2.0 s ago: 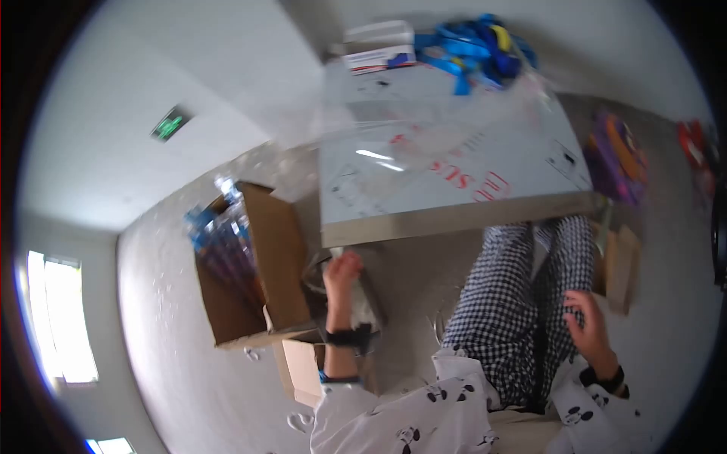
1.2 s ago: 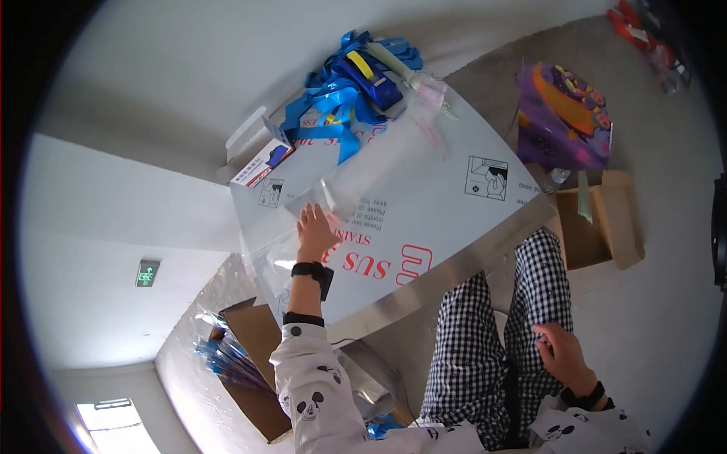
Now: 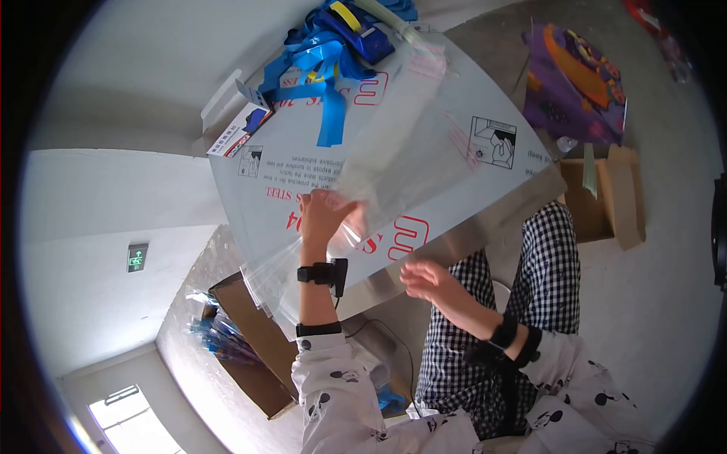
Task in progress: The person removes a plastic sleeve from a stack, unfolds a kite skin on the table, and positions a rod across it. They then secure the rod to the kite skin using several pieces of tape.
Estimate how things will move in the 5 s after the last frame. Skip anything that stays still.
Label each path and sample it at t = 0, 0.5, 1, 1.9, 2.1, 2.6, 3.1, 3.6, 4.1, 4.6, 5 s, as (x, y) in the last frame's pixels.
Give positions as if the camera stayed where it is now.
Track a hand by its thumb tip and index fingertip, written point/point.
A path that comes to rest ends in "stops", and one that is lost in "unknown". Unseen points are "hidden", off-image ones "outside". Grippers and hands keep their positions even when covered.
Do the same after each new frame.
clear plastic sleeves: (363, 193) (371, 205) (401, 206) (476, 434) (429, 433) outside (246, 445) outside outside (353, 403) (350, 376)
left hand: (357, 206)/(319, 193) (360, 233)/(334, 225) (397, 258)/(391, 244) (464, 427)/(473, 406) (407, 451)/(413, 406) outside outside outside outside (354, 438)/(357, 427) (341, 404)/(346, 394)
right hand: (410, 283)/(406, 267) (383, 237)/(384, 222) (411, 252)/(420, 236) outside outside outside outside outside outside outside/(301, 449) (352, 402)/(347, 388)

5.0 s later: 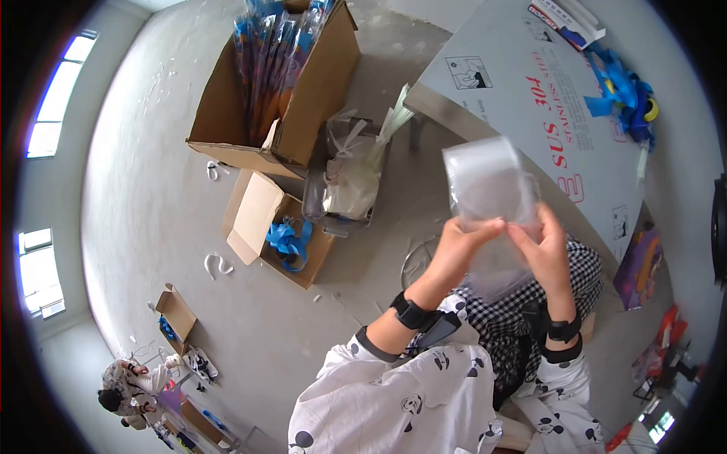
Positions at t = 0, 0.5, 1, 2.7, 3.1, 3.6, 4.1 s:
clear plastic sleeves: (493, 204) (334, 149) (354, 176) (682, 274) hidden hidden hidden
left hand: (496, 217)/(497, 215) (340, 152)/(337, 154) (338, 180)/(323, 178) unknown
right hand: (512, 228)/(521, 212) (575, 278)/(586, 259) (581, 329)/(593, 314) (598, 324)/(610, 314) (627, 311)/(619, 313) (630, 319)/(627, 321) (640, 318)/(637, 320)

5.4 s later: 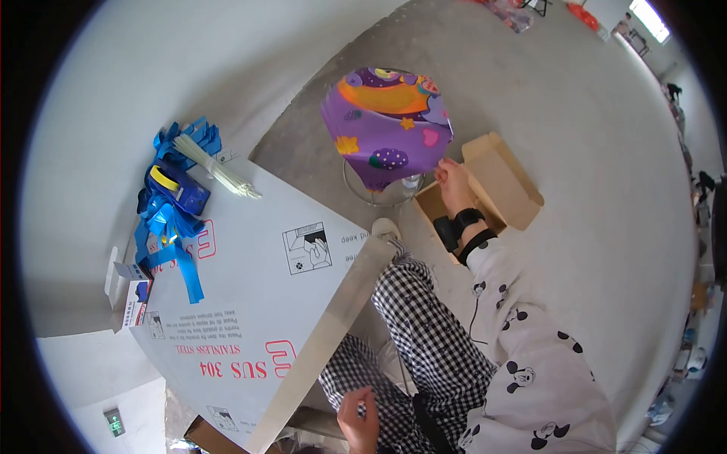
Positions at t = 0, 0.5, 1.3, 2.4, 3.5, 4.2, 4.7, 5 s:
purple cartoon kite skin: (389, 123) (387, 129) (389, 135) (345, 27) (319, 440) outside outside outside
left hand: (369, 395)/(367, 392) (371, 394)/(370, 390) (368, 399)/(366, 394) (352, 414)/(348, 406) outside/(375, 447) outside outside outside
right hand: (441, 159)/(444, 158) (389, 194)/(392, 195) (410, 176)/(412, 175) (386, 18)/(404, 20) (381, 443)/(383, 437) outside outside (359, 434)/(325, 430)

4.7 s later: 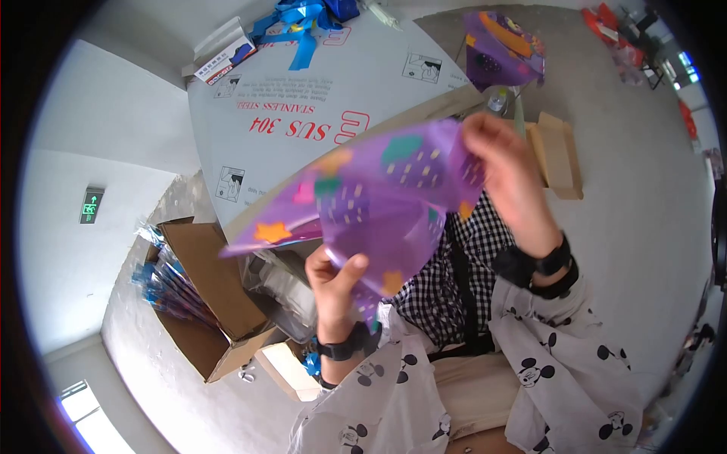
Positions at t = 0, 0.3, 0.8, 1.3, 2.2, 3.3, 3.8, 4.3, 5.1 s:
purple cartoon kite skin: (369, 199) (352, 161) (341, 149) (336, 142) (356, 97) (361, 101) (359, 97) (358, 98) (368, 106)
left hand: (363, 259)/(357, 253) (234, 290)/(240, 282) (214, 268)/(208, 262) (238, 264)/(243, 272) (333, 225)/(342, 219) (339, 206)/(310, 184) (320, 178)/(314, 178) (304, 145)/(288, 127) (392, 228)/(403, 187)
right hand: (469, 136)/(461, 132) (532, 26)/(515, 17) (516, 52)/(508, 48) (453, 32)/(451, 33) (380, 127)/(385, 103) (387, 114)/(383, 93) (386, 103)/(378, 91) (390, 117)/(378, 87) (404, 116)/(390, 95)

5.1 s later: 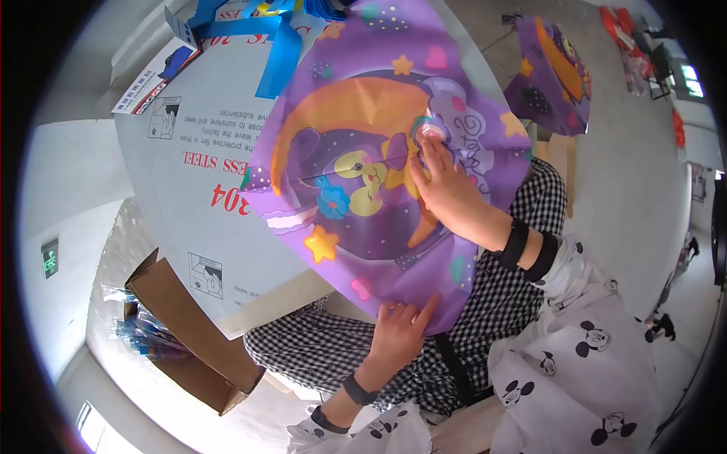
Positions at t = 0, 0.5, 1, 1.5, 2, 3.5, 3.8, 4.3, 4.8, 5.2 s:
purple cartoon kite skin: (384, 168) (384, 160) (384, 175) (378, 160) (371, 167) (373, 146) (378, 151) (375, 147) stops
left hand: (418, 332)/(433, 295) (414, 324)/(422, 298) (386, 245)/(375, 224) (345, 232)/(317, 210) (306, 191)/(291, 177) (404, 215)/(386, 182) (391, 207)/(380, 181) (388, 208)/(380, 177) (329, 221)/(302, 201) (294, 237)/(252, 232)
right hand: (434, 189)/(419, 158) (421, 203)/(424, 161) (439, 224)/(437, 195) (404, 190)/(407, 157) (408, 201)/(406, 177) (416, 223)/(418, 184) (411, 210)/(408, 183) (397, 196)/(396, 169) (462, 144)/(483, 117) (460, 142)/(489, 113)

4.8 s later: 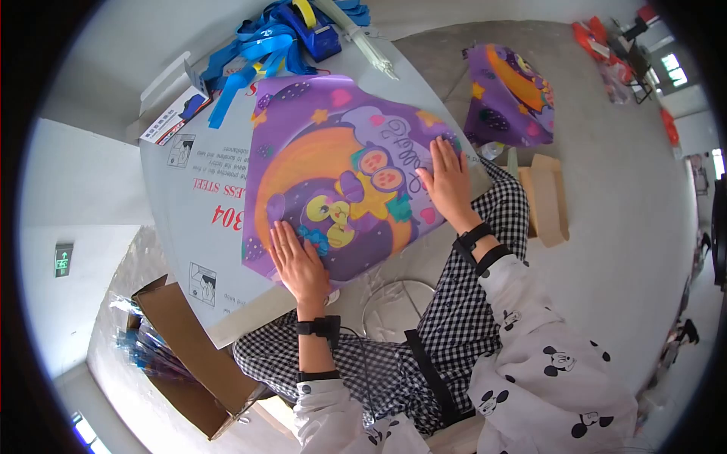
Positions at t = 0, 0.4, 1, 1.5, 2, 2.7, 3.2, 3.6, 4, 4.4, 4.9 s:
thin white rod: hidden hidden hidden hidden hidden (226, 335) (226, 337) (229, 379) outside (299, 233) (413, 172)
left hand: (305, 240)/(283, 223) (277, 255)/(244, 248) (343, 233)/(331, 208) (276, 267)/(250, 255) (203, 371)/(185, 370) (237, 339)/(236, 339) (235, 341)/(236, 342) (212, 359)/(212, 358) unknown
right hand: (419, 169)/(435, 143) (419, 169)/(442, 139) (345, 230)/(336, 205) (431, 172)/(443, 144) (432, 163)/(442, 132) (393, 271)/(373, 244) (417, 277)/(403, 249) (421, 283)/(409, 254) (277, 431)/(238, 416) (374, 288)/(374, 289) (427, 232)/(417, 244)

